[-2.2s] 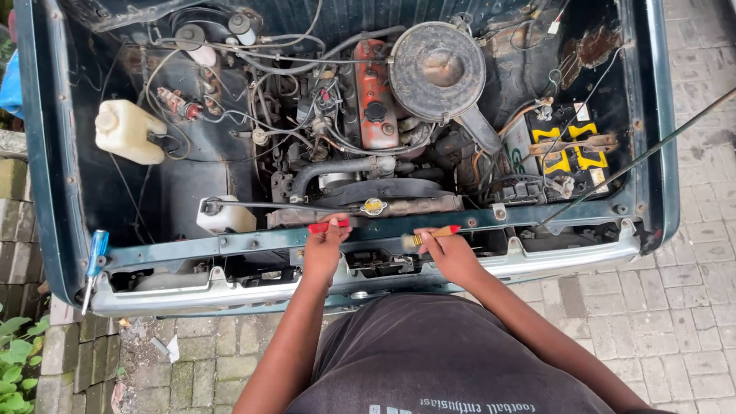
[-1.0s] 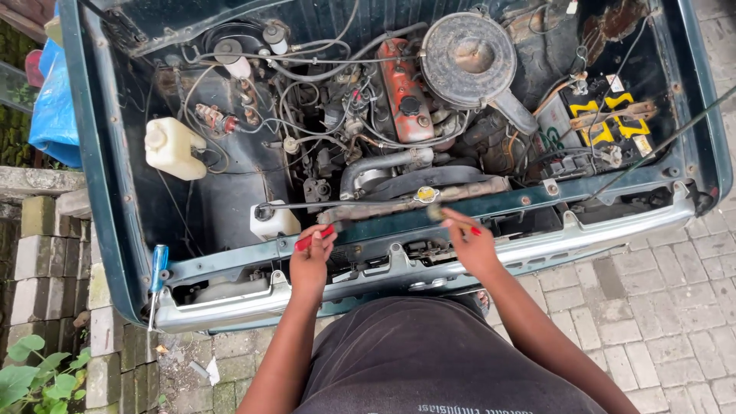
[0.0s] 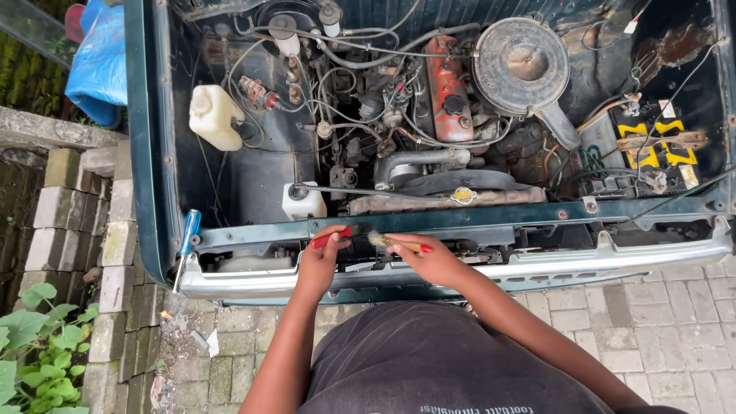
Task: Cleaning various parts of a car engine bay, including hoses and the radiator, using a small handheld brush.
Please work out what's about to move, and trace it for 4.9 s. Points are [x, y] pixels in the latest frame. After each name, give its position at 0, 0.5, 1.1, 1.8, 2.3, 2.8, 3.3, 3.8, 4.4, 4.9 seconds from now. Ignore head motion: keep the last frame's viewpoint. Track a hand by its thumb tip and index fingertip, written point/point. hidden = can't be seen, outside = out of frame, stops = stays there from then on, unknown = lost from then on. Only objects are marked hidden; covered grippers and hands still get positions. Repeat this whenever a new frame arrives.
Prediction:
round brush with red-tipped wooden handle: [399, 244] [488, 221] [578, 204] [481, 216] [421, 207] [539, 200] [515, 206] [502, 180] [502, 172] [512, 171]
flat red-handled paintbrush: [335, 237] [326, 235] [357, 211] [333, 231] [326, 238] [326, 240] [358, 235] [397, 246] [425, 279] [433, 305]
left hand: [331, 234]/[343, 226] [331, 231]/[340, 222] [358, 207]/[371, 202] [335, 224]/[350, 217] [328, 233]/[342, 224] [328, 234]/[344, 225] [363, 228]/[374, 224] [401, 241]/[411, 234] [431, 271]/[438, 261] [435, 296]/[440, 283]
right hand: [402, 248]/[387, 233] [483, 224]/[480, 209] [577, 203]/[576, 195] [470, 219]/[474, 209] [428, 211]/[416, 204] [531, 204]/[525, 196] [520, 209]/[505, 202] [508, 176]/[496, 174] [507, 165]/[493, 167] [514, 167]/[503, 183]

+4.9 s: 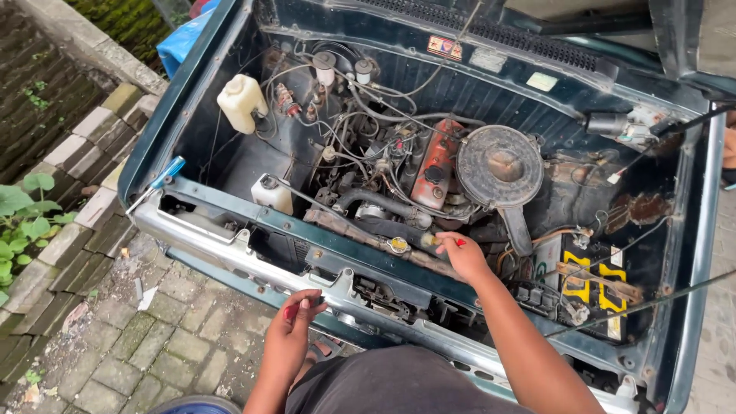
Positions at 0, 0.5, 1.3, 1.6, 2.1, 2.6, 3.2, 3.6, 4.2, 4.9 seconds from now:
round brush with red-tipped wooden handle: [443, 240] [442, 238] [420, 228] [403, 223] [382, 217] [423, 235] [435, 249] [445, 242] [484, 282] [497, 287]
flat red-handled paintbrush: [300, 307] [300, 324] [295, 303] [279, 256] [254, 226] [311, 225] [381, 220] stops
left hand: [305, 299]/[319, 294] [306, 316]/[320, 308] [299, 296]/[314, 292] [284, 251]/[301, 252] [259, 221]/[277, 224] [318, 238]/[330, 238] [384, 240]/[392, 230] [383, 234]/[393, 221] [383, 236]/[397, 226] [386, 235]/[399, 224]
right hand: [445, 237]/[433, 249] [446, 239]/[442, 234] [432, 208]/[418, 234] [412, 207]/[399, 234] [388, 206]/[378, 232] [432, 228]/[425, 236] [448, 245]/[439, 249] [460, 241]/[441, 244] [495, 287]/[486, 280] [496, 287]/[491, 291]

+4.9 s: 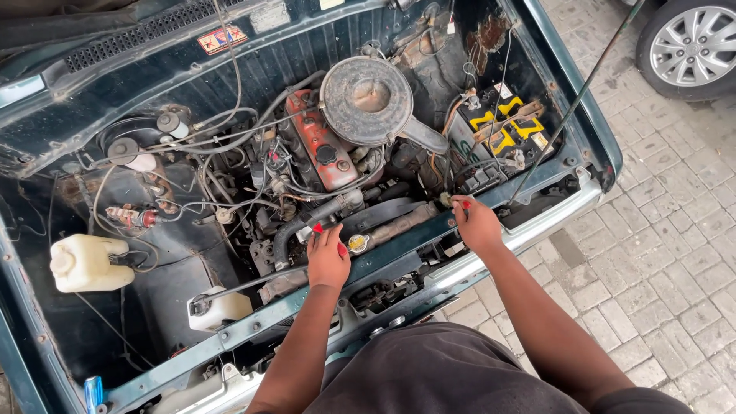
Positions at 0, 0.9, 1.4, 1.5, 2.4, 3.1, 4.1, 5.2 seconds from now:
round brush with red-tipped wooden handle: [455, 201] [403, 201] [374, 212] [395, 201] [423, 220] [466, 223] [475, 245] [452, 244]
right hand: [455, 203]/[454, 207] [408, 191]/[406, 209] [382, 202]/[382, 219] [394, 200]/[395, 217] [433, 215]/[425, 230] [474, 230]/[457, 227] [504, 238]/[478, 237] [481, 233]/[455, 234]

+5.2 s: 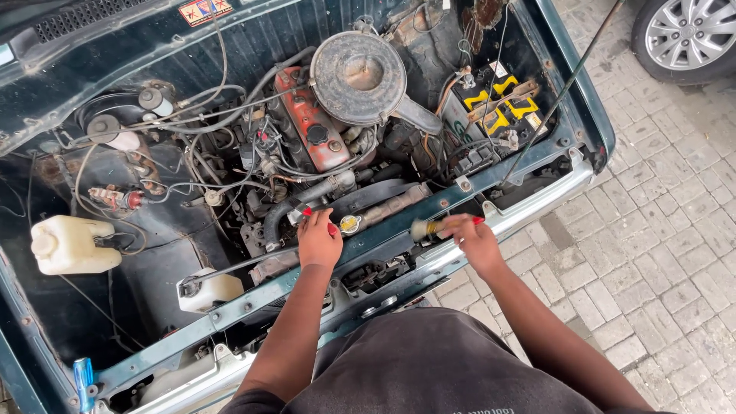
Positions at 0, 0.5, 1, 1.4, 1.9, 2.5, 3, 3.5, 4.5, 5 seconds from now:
round brush with red-tipped wooden handle: [445, 225] [425, 229] [428, 218] [396, 254] [387, 264] [392, 230] [362, 247] [341, 263] [290, 260] [285, 267]
flat red-handled paintbrush: [317, 220] [317, 220] [317, 221] [318, 219] [319, 219] [304, 226] [203, 275] [204, 277] [217, 316] [155, 326]
left hand: [331, 226]/[331, 212] [332, 226]/[332, 211] [331, 227]/[331, 213] [332, 225]/[331, 211] [331, 225]/[332, 210] [319, 233]/[321, 215] [232, 277]/[229, 262] [230, 278]/[226, 263] [217, 309]/[230, 294] [139, 327]/[164, 308]
right hand: [474, 214]/[448, 216] [448, 224]/[427, 234] [442, 223]/[424, 223] [411, 233]/[397, 248] [400, 241]/[391, 259] [408, 231]/[384, 238] [372, 242]/[368, 272] [355, 253]/[340, 265] [288, 262]/[291, 260] [283, 265]/[289, 266]

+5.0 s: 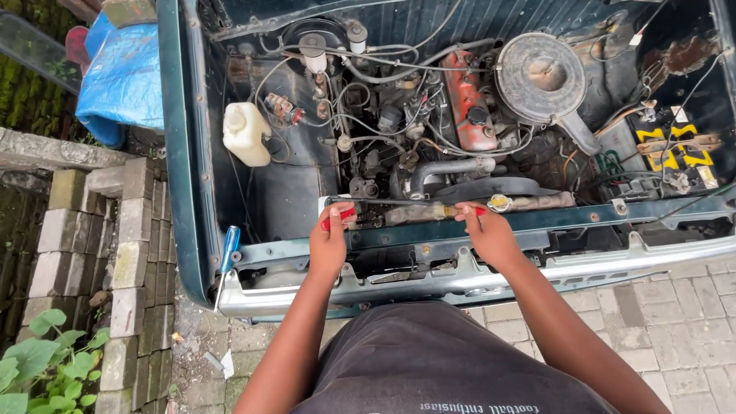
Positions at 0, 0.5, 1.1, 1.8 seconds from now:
round brush with red-tipped wooden handle: [457, 212] [429, 215] [412, 242] [444, 263]
flat red-handled paintbrush: [342, 216] [300, 238] [327, 257] [366, 245]
left hand: [333, 211]/[351, 204] [293, 233]/[307, 229] [317, 247]/[335, 244] [359, 240]/[375, 236]
right hand: [462, 208]/[455, 214] [438, 216]/[428, 215] [430, 240]/[414, 242] [464, 246]/[443, 254]

